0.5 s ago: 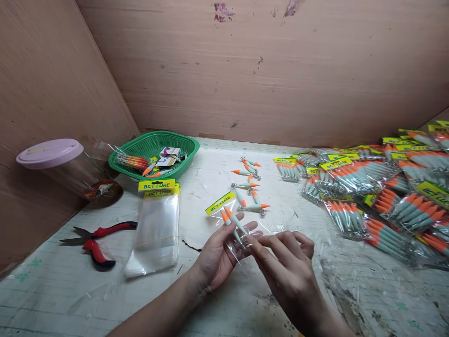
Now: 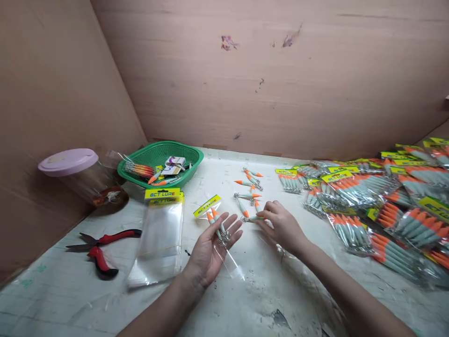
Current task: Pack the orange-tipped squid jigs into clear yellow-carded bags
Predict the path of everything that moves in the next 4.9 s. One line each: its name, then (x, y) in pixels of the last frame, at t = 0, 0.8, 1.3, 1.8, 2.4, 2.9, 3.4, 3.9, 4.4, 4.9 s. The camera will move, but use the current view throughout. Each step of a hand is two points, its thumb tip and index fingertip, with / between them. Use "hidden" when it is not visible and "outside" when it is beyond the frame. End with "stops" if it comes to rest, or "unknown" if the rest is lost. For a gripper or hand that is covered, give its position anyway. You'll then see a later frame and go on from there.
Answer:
clear bag with yellow card: (216, 230) (205, 221) (220, 225) (233, 232) (225, 233) (227, 232) (226, 234) (232, 233) (234, 234) (238, 238)
orange-tipped squid jig: (215, 227) (203, 219) (218, 227) (231, 237) (222, 235) (223, 238) (222, 240) (227, 243) (228, 243) (231, 248)
orange-tipped squid jig: (220, 224) (208, 216) (223, 224) (236, 233) (228, 232) (228, 234) (228, 237) (232, 239) (233, 240) (236, 245)
orange-tipped squid jig: (255, 219) (252, 237) (249, 256) (242, 229) (232, 228) (233, 230) (232, 232) (237, 235) (239, 235) (242, 241)
orange-tipped squid jig: (257, 207) (257, 207) (257, 207) (257, 207) (266, 215) (273, 236) (262, 268) (249, 240) stops
left hand: (222, 217)/(226, 214) (212, 211)/(215, 205) (226, 219)/(230, 214) (239, 230)/(246, 225) (228, 221)/(234, 217) (230, 224)/(234, 217) (230, 224)/(234, 218) (235, 227)/(241, 222) (239, 230)/(245, 223) (240, 232)/(247, 227)
right hand: (258, 218)/(259, 218) (247, 250)/(242, 253) (268, 285)/(255, 276) (264, 262)/(260, 269) (267, 226)/(262, 218) (279, 253)/(271, 249) (291, 292)/(270, 291) (280, 277)/(263, 269) (281, 271)/(269, 273) (273, 274)/(270, 273)

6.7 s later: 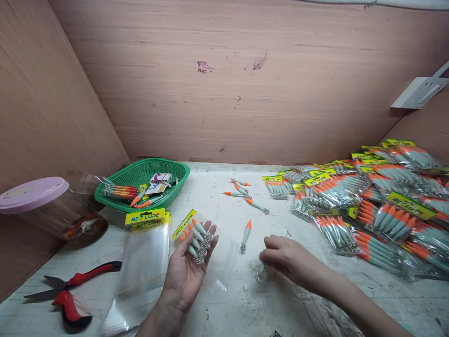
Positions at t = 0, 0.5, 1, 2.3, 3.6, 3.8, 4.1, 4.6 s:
clear bag with yellow card: (196, 240) (202, 243) (209, 248) (223, 255) (227, 266) stops
orange-tipped squid jig: (190, 246) (195, 250) (204, 256) (216, 266) (221, 276) stops
orange-tipped squid jig: (194, 242) (199, 245) (209, 250) (222, 260) (227, 272) stops
orange-tipped squid jig: (198, 236) (203, 240) (214, 245) (227, 255) (232, 267) stops
orange-tipped squid jig: (201, 229) (207, 233) (218, 239) (232, 249) (237, 262) stops
orange-tipped squid jig: (262, 268) (261, 270) (255, 286) (243, 256) (246, 267) (246, 269) stops
left hand: (195, 233)/(199, 223) (200, 235)/(205, 226) (212, 239)/(218, 232) (230, 251)/(239, 245) (230, 252)/(238, 254) (231, 251)/(238, 256) (243, 263)/(238, 256) (237, 255)/(237, 254)
right hand: (270, 254)/(268, 265) (281, 300)/(267, 303) (292, 324)/(271, 321) (272, 292)/(265, 288) (276, 319)/(257, 311) (277, 330)/(253, 317) (277, 329)/(254, 320) (269, 324)/(249, 317)

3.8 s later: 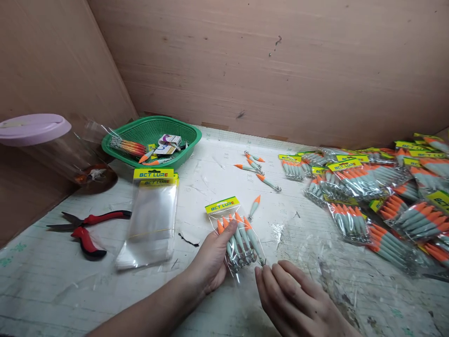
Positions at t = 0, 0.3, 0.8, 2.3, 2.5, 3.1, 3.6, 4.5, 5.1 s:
clear bag with yellow card: (232, 235) (231, 235) (231, 234) (240, 238) (244, 238) (249, 240) (254, 249) (266, 276) (267, 277)
orange-tipped squid jig: (226, 242) (225, 241) (224, 240) (231, 243) (233, 244) (234, 247) (238, 252) hidden hidden
orange-tipped squid jig: (232, 240) (230, 238) (230, 238) (238, 240) (240, 240) (241, 244) (244, 250) hidden hidden
orange-tipped squid jig: (238, 237) (237, 235) (236, 235) (244, 237) (246, 237) (246, 241) (248, 247) hidden hidden
orange-tipped squid jig: (243, 233) (243, 231) (242, 231) (250, 234) (253, 235) (251, 238) (254, 245) hidden hidden
orange-tipped squid jig: (254, 240) (254, 241) (253, 241) (261, 240) (264, 242) (259, 242) (263, 250) hidden hidden
left hand: (239, 220)/(245, 226) (253, 234)/(246, 227) (247, 225)/(244, 224) (260, 243)/(257, 232) (262, 248)/(259, 234) (266, 251)/(260, 244) (267, 255)/(259, 245) (262, 304)/(276, 267) (261, 308)/(274, 260)
right hand: (283, 298)/(256, 281) (282, 297)/(255, 282) (274, 292)/(252, 280) (293, 300)/(268, 278) (292, 278)/(284, 266) (289, 285)/(281, 277) (289, 292)/(287, 289) (291, 326)/(287, 328) (293, 322)/(289, 331)

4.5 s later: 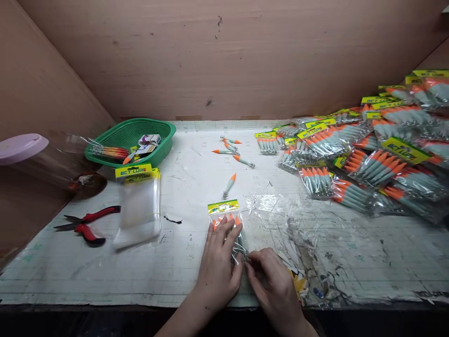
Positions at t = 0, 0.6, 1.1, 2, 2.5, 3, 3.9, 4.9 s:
clear bag with yellow card: (227, 231) (228, 232) (225, 231) (225, 231) (226, 229) (225, 227) (232, 243) (333, 126)
orange-tipped squid jig: hidden hidden (214, 235) (214, 235) (214, 235) (214, 235) (218, 245) hidden
orange-tipped squid jig: hidden hidden (220, 233) (220, 233) (220, 233) (220, 233) (225, 244) hidden
orange-tipped squid jig: hidden hidden (225, 231) (225, 231) (225, 231) (225, 231) (231, 244) hidden
orange-tipped squid jig: hidden hidden (230, 230) (230, 230) (230, 230) (230, 230) (237, 244) hidden
orange-tipped squid jig: hidden hidden (236, 228) (236, 228) (236, 228) (236, 228) (242, 244) hidden
left hand: (233, 255)/(242, 226) (233, 258)/(241, 221) (222, 273)/(214, 235) (220, 259)/(211, 229) (216, 265)/(207, 240) (212, 267)/(209, 242) (215, 267)/(217, 277) unknown
right hand: (252, 264)/(247, 266) (254, 261)/(249, 267) (252, 270)/(248, 269) (242, 260)/(240, 265) (223, 278)/(222, 287) unknown

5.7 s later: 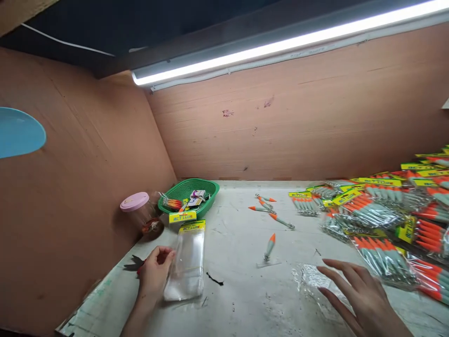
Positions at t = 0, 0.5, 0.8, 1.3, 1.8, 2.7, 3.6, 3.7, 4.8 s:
orange-tipped squid jig: (269, 247) (269, 247) (271, 247) (282, 259) (280, 274) (259, 265) (253, 264) (257, 263) (237, 254)
clear bag with yellow card: (179, 248) (252, 241) (222, 240) (226, 245) (229, 245) (236, 244) (254, 254) (261, 256) (241, 253)
left hand: (175, 251)/(168, 254) (258, 258)/(249, 247) (232, 233)/(226, 234) (231, 237)/(228, 238) (233, 239)/(231, 238) (244, 245)/(242, 245) (244, 249)/(262, 252) (245, 250)/(256, 252) (237, 243)/(239, 241)
right hand: (323, 289)/(318, 271) (274, 277)/(269, 278) (269, 255)/(267, 252) (291, 271)/(289, 264) (315, 298)/(312, 305) (271, 290)/(260, 287) (274, 259)/(280, 261) (270, 253)/(277, 255) (299, 253)/(300, 244)

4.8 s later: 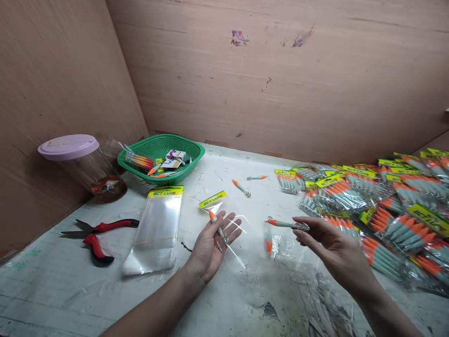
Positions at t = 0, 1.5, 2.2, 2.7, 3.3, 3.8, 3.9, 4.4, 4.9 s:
orange-tipped squid jig: (218, 226) (231, 237) (232, 233) (231, 231) (227, 232) (229, 239) (228, 239) (234, 240) (240, 249)
clear bag with yellow card: (222, 225) (237, 233) (237, 241) (236, 237) (231, 233) (234, 239) (232, 239) (239, 241) (243, 244)
orange-tipped squid jig: (286, 224) (244, 235) (238, 232) (237, 230) (235, 230) (236, 235) (235, 234) (240, 237) (246, 244)
orange-tipped squid jig: hidden hidden outside outside (279, 288) (272, 282) (274, 283) (266, 272) (254, 244)
orange-tipped squid jig: (269, 240) (303, 243) stops
left hand: (223, 217)/(224, 214) (240, 232)/(246, 230) (244, 237)/(249, 232) (243, 236)/(247, 229) (245, 240)/(242, 224) (241, 233)/(242, 227) (238, 231)/(240, 225) (242, 234)/(246, 229) (250, 245)/(257, 240)
right hand: (297, 235)/(293, 224) (261, 258)/(255, 259) outside outside (291, 286)/(273, 266) (282, 322)/(268, 306) (291, 322)/(277, 309) (283, 310)/(266, 296) (277, 278)/(267, 268)

